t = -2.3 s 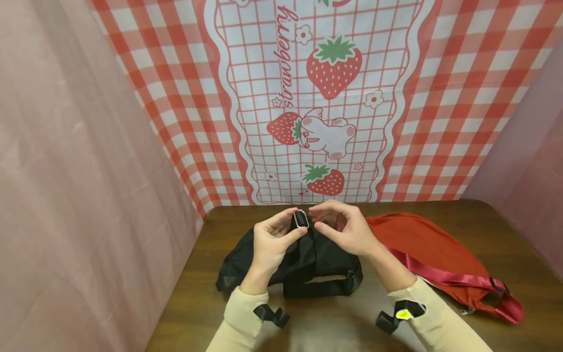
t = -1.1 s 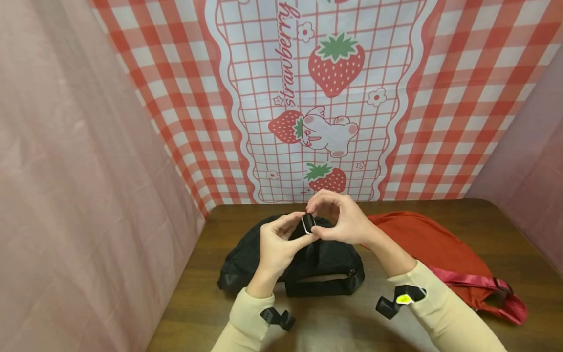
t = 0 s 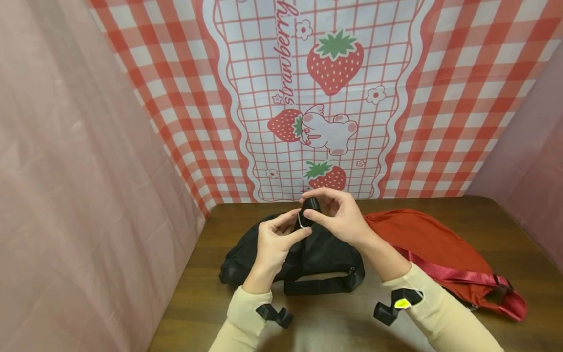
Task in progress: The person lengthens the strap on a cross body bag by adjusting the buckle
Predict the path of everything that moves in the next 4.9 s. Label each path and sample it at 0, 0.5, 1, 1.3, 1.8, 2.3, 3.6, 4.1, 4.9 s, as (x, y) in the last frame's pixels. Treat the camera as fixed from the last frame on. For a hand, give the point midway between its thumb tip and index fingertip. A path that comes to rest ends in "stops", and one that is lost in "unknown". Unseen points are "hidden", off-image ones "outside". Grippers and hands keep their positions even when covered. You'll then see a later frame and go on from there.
left hand: (311, 218) (306, 212) (307, 213) (309, 213) (307, 213) (305, 212) (263, 219) (277, 261) (266, 284)
right hand: (308, 204) (303, 228) (308, 234) (312, 233) (311, 231) (310, 229) (374, 225) (388, 198) (388, 271)

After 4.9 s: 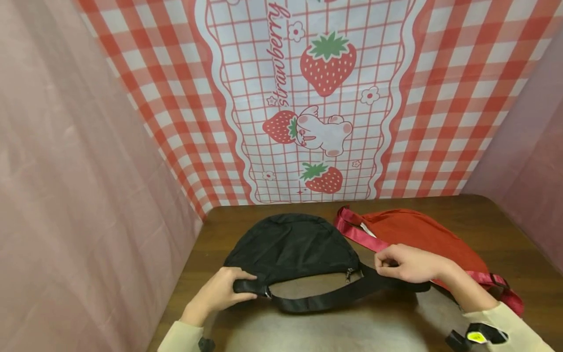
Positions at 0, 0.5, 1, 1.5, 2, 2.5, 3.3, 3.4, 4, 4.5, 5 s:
red crossbody bag: (422, 239) (422, 239) (422, 239) (411, 237) (432, 312) (475, 320) (430, 257) (431, 255) (436, 258) (436, 236) (400, 262)
left hand: (262, 286) (269, 296) (283, 271) (316, 261) (366, 227) (370, 226) (369, 214) (370, 218) (369, 216) (355, 192) (313, 218)
right hand: (384, 271) (378, 277) (388, 259) (395, 247) (378, 237) (389, 239) (438, 252) (447, 251) (474, 260) (469, 224) (419, 226)

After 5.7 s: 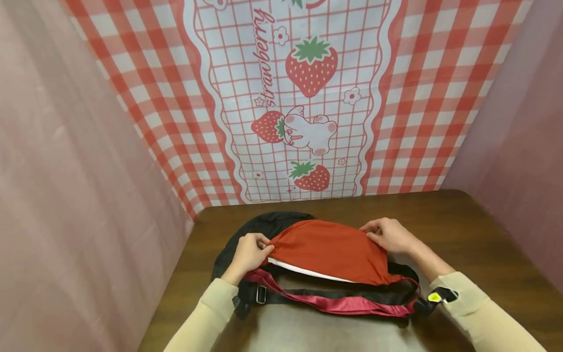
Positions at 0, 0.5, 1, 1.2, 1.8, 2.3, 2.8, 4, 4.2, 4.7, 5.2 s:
red crossbody bag: (330, 251) (335, 255) (336, 251) (341, 253) (349, 263) (343, 263) (343, 260) (340, 259) stops
left hand: (277, 244) (312, 253) (336, 268) (349, 261) (365, 239) (358, 235) (362, 225) (363, 226) (364, 226) (364, 224) (361, 221)
right hand: (368, 230) (397, 291) (404, 301) (388, 274) (381, 240) (376, 230) (368, 223) (367, 221) (364, 222) (363, 211) (364, 204)

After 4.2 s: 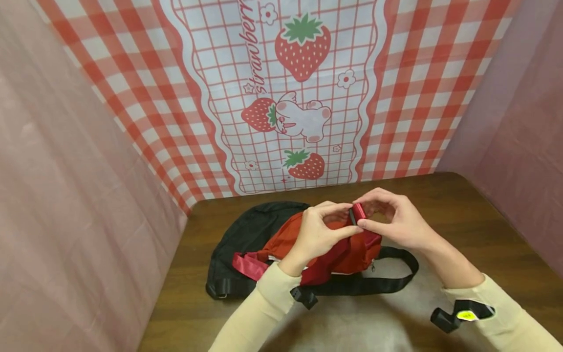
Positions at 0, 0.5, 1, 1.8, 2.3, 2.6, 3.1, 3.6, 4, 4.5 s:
left hand: (362, 217) (361, 214) (359, 211) (351, 203) (349, 202) (343, 200) (349, 207) (349, 207) (347, 203) (348, 203)
right hand: (361, 213) (361, 202) (362, 194) (358, 215) (354, 211) (352, 216) (357, 206) (350, 207) (351, 193) (349, 189)

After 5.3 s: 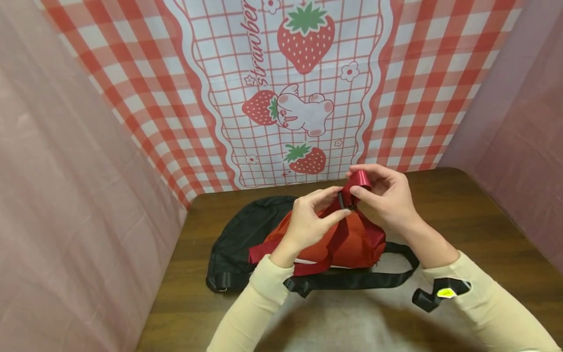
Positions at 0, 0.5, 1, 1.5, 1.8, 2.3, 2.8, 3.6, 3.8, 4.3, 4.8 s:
left hand: (350, 200) (338, 191) (338, 191) (339, 191) (341, 195) (338, 192) (343, 196) (344, 197) (344, 196) (346, 199) (335, 191)
right hand: (353, 180) (351, 203) (348, 202) (349, 205) (349, 191) (345, 201) (344, 196) (342, 183) (342, 182) (345, 180) (341, 202)

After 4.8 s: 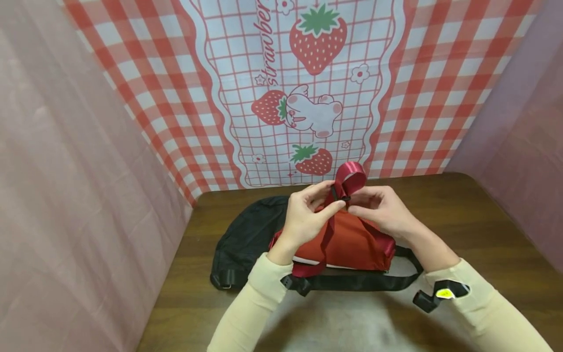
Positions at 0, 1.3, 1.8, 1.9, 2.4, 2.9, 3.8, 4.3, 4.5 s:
left hand: (344, 192) (340, 190) (342, 192) (341, 192) (349, 202) (348, 200) (346, 196) (335, 188) (336, 189)
right hand: (349, 203) (348, 211) (347, 208) (350, 204) (351, 202) (352, 191) (356, 183) (345, 208) (350, 204)

